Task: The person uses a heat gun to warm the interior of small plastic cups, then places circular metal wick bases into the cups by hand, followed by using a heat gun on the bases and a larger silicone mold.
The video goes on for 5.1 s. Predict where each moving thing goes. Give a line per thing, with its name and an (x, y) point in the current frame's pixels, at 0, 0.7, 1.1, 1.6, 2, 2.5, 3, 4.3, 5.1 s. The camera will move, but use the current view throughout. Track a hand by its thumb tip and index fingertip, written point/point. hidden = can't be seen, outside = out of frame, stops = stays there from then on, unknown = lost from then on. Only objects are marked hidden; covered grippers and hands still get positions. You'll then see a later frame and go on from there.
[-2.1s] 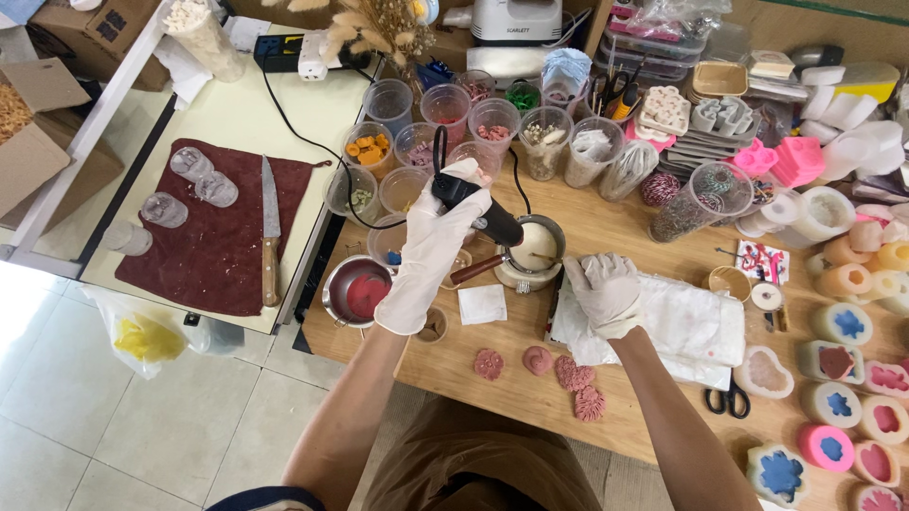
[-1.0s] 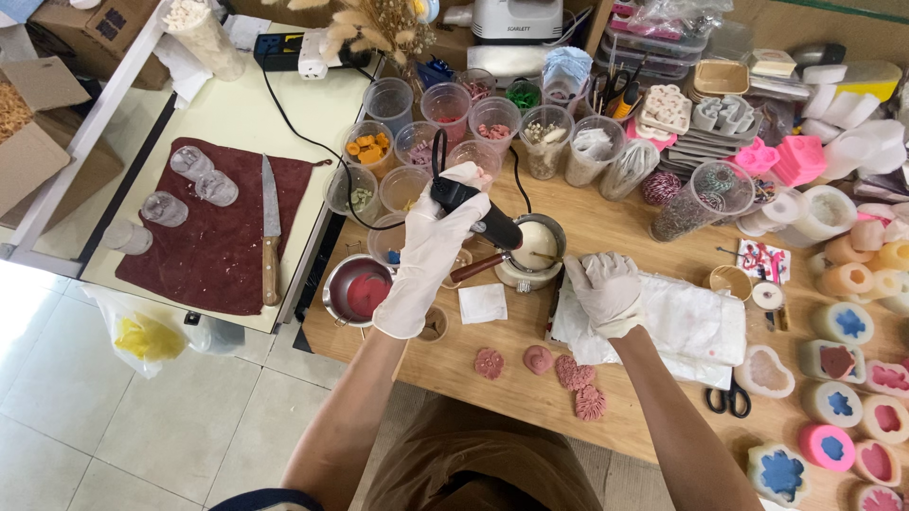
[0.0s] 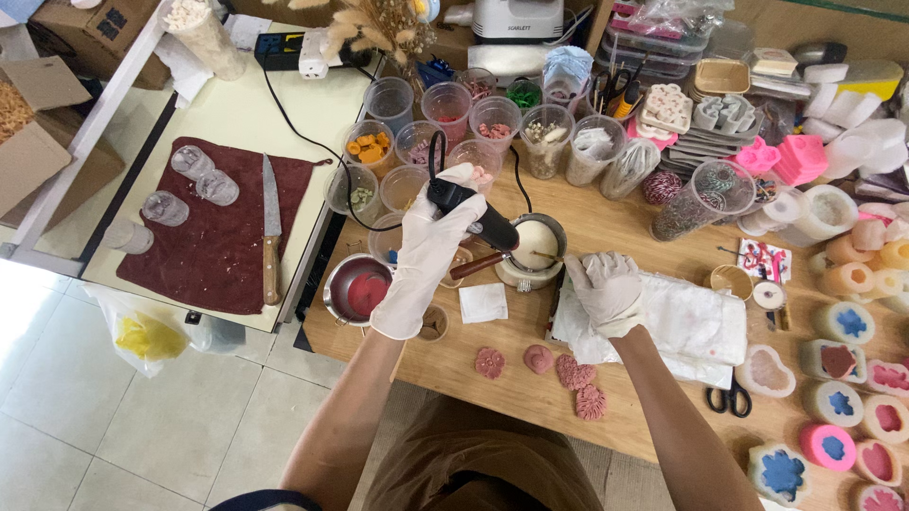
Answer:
right hand: (570, 267)/(579, 269) (567, 266)/(577, 275) (568, 268)/(573, 272) (564, 266)/(576, 274) (562, 271)/(571, 267) (570, 280)/(574, 268) (559, 287)/(558, 263) (570, 269)/(577, 272) (579, 262)/(578, 267)

